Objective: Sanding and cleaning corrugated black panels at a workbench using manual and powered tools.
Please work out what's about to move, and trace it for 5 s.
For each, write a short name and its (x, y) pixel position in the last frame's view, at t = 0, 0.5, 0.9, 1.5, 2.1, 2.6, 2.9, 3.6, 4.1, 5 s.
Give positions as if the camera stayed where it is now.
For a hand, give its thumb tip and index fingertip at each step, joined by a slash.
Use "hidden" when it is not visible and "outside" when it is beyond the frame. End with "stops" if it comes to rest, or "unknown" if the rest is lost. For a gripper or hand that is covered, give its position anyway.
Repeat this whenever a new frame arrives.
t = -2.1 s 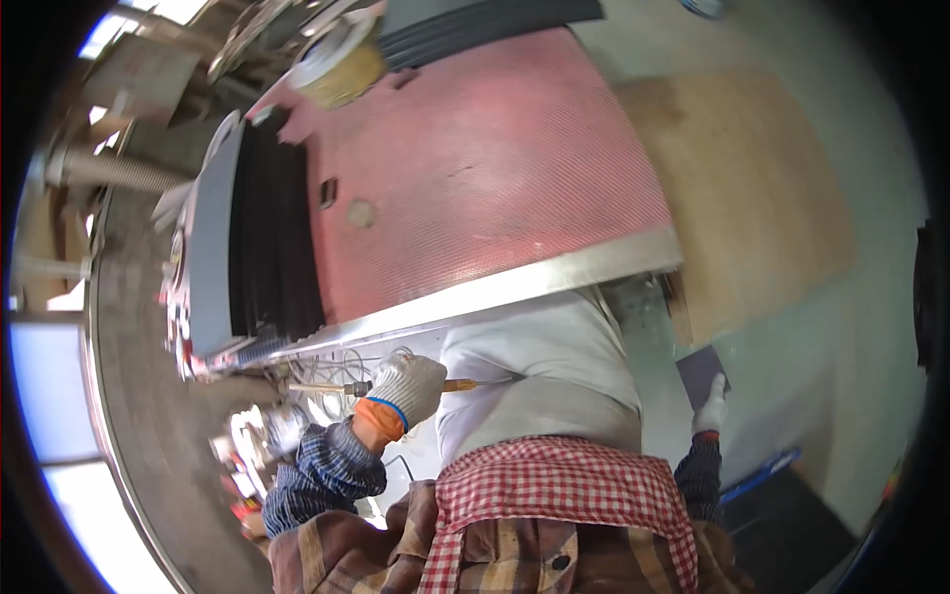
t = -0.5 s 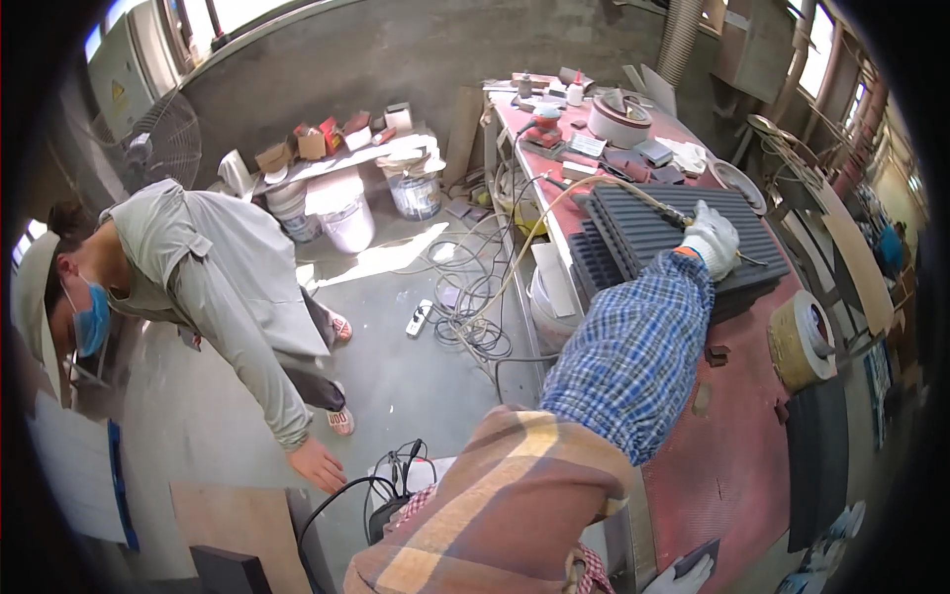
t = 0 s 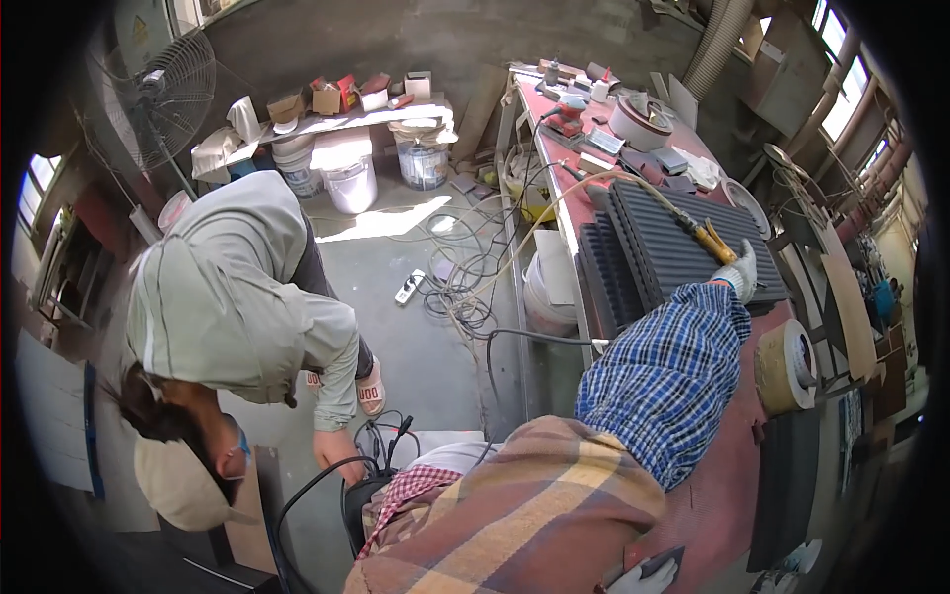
flat grey-purple sanding pad: (659, 566) (655, 560) (631, 536) (644, 558) (631, 560) (632, 555) (642, 550) outside outside outside
black corrugated panel: (793, 487) (793, 487) (793, 487) (793, 487) (792, 481) (781, 478) (768, 487) (678, 543) (651, 523) (651, 517)
left hand: (727, 288)/(731, 267) (696, 278)/(701, 260) (684, 254)/(688, 240) (746, 349)/(759, 345) (750, 510)/(770, 505) (750, 505)/(764, 500) (736, 505)/(739, 509) (666, 510)/(672, 514) (598, 488)/(628, 472) (554, 488)/(605, 475)
right hand: (736, 244)/(738, 252) (718, 332)/(722, 334) (635, 521)/(663, 513) (618, 547)/(650, 549) (600, 554)/(639, 551) (602, 551)/(638, 547) (610, 546)/(650, 546) outside outside (557, 584)/outside

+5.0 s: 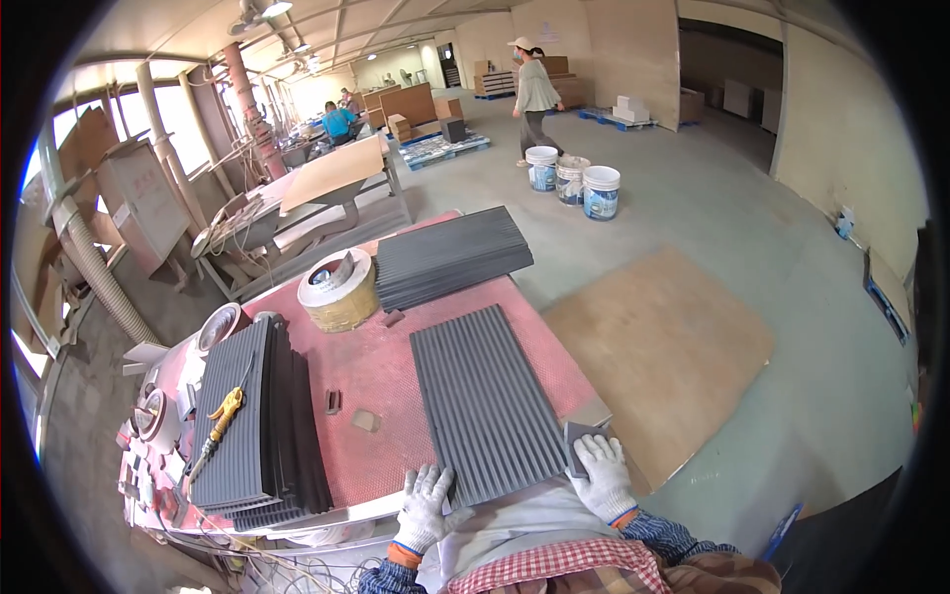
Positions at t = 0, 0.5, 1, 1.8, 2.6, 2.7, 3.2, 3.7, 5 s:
flat grey-purple sanding pad: (585, 448) (574, 391) (570, 391) (556, 381) (556, 380) (556, 379) (557, 379) (556, 380) (357, 372)
left hand: (470, 513)/(446, 472) (486, 513)/(459, 479) (451, 438)/(425, 417) (450, 437)/(423, 418) (450, 436)/(423, 418) (450, 436)/(424, 418) (450, 436)/(423, 418) (451, 436)/(424, 418) (462, 433)/(432, 414)
right hand: (571, 471)/(580, 443) (565, 416)/(573, 386) (561, 413)/(567, 384) (541, 404)/(552, 375) (543, 405)/(552, 374) (543, 405)/(552, 374) (543, 404)/(552, 374) (545, 406)/(552, 374) (358, 398)/(333, 361)

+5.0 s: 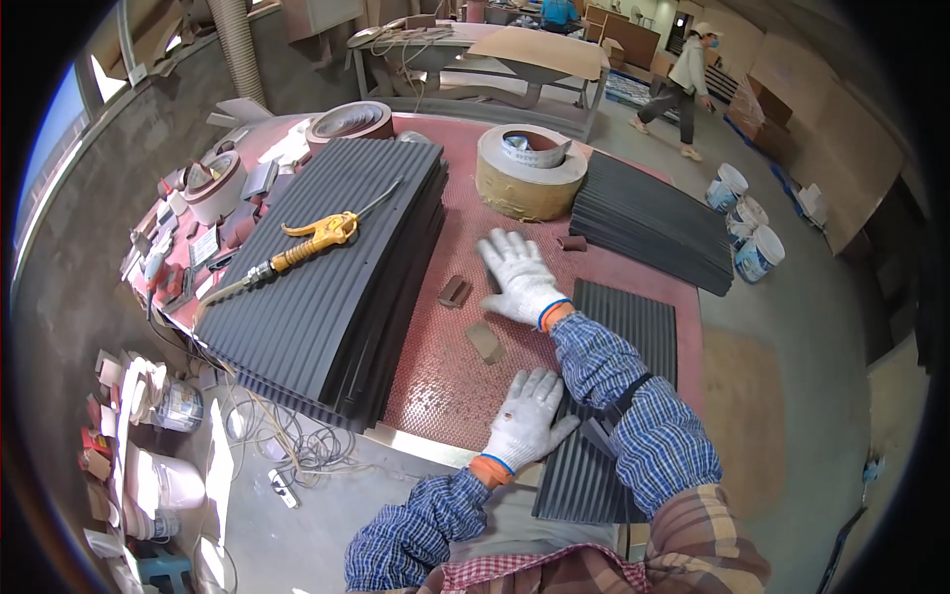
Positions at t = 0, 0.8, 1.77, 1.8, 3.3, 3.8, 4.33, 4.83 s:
folded reddish-brown sandpaper: (454, 291) (593, 370) (626, 472) (626, 472) (649, 511) (652, 534) (639, 522) (630, 523)
left hand: (573, 418)/(556, 376) (557, 395)/(552, 370) (611, 481)/(620, 447) (609, 481)/(620, 448) (626, 527)/(638, 496) (642, 552)/(667, 507) (621, 535)/(629, 503) (615, 533)/(620, 509)
right hand: (485, 300)/(485, 241) (610, 372)/(590, 347) (639, 482)/(643, 457) (639, 481)/(645, 458) (643, 508)/(652, 496) (656, 523)/(651, 508) (637, 524)/(650, 510) (638, 526)/(647, 510)

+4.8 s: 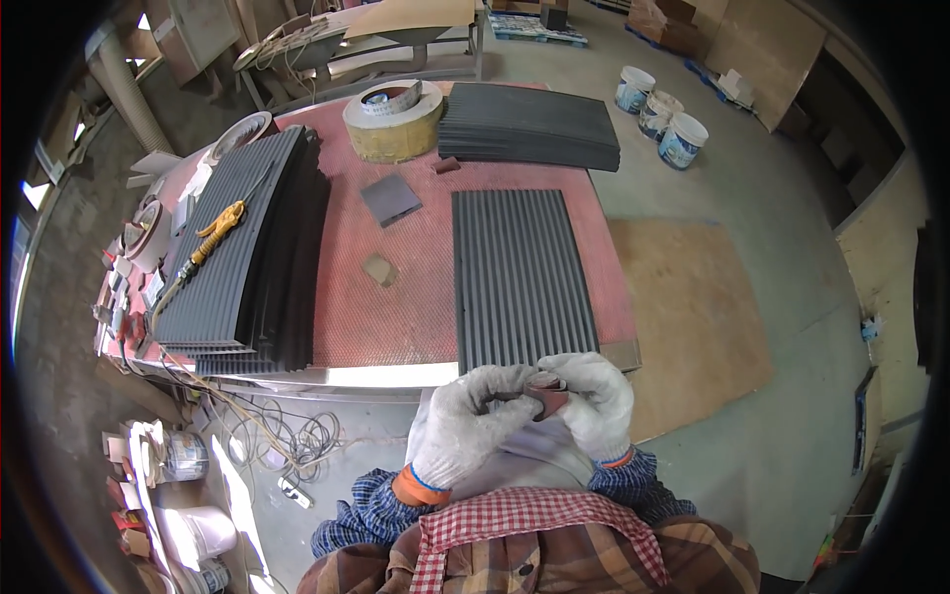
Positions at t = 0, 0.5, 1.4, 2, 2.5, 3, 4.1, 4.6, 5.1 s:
yellow air blow gun: (221, 224) (221, 224) (221, 224) (216, 231) (253, 298) (586, 426) (603, 431) (587, 423) (225, 280)
folded reddish-brown sandpaper: (545, 395) (518, 368) (497, 341) (628, 357) (656, 336) (686, 359) (697, 373) (677, 372) (644, 358)
left hand: (528, 408)/(526, 381) (517, 378)/(511, 357) (475, 357)/(473, 332) (202, 253)/(199, 227) (246, 323)/(257, 284) (567, 444)/(555, 417) (588, 450)/(574, 425) (577, 443)/(566, 418) (250, 313)/(230, 287)
right hand: (556, 397)/(553, 375) (530, 371)/(520, 346) (498, 350)/(490, 343) (639, 349)/(629, 347) (666, 331)/(654, 330) (698, 356)/(688, 351) (711, 372)/(701, 365) (693, 367)/(675, 364) (658, 351)/(641, 353)

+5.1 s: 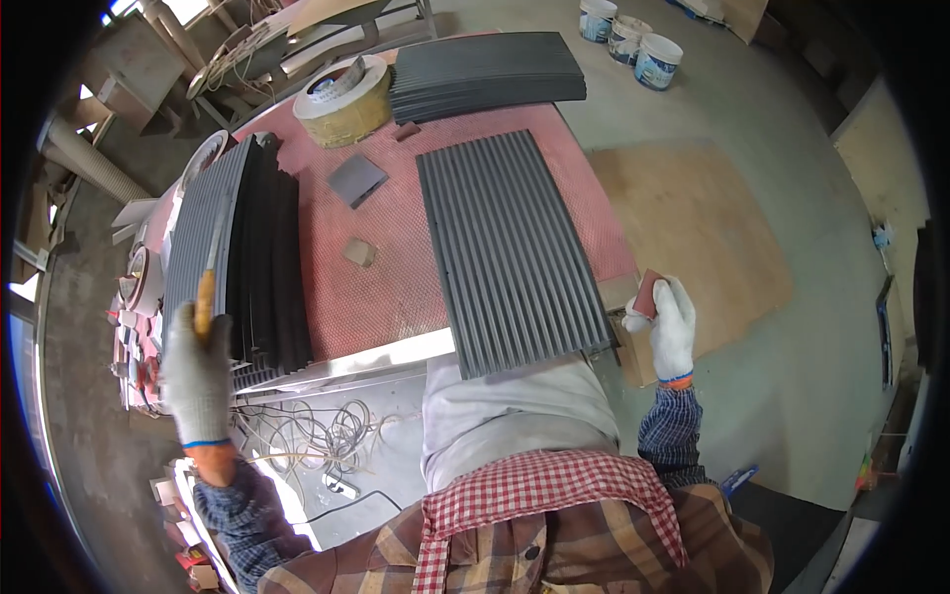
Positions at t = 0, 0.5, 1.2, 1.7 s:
yellow air blow gun: (203, 304) (429, 404) (431, 390) (376, 368)
folded reddish-brown sandpaper: (649, 293) (599, 303) stops
left hand: (237, 328)/(214, 308) (431, 427)/(408, 416) (437, 412)/(411, 398) (387, 385)/(365, 358)
right hand: (662, 284)/(645, 288) (611, 291)/(598, 298) (599, 292)/(589, 299) (598, 293)/(589, 300)

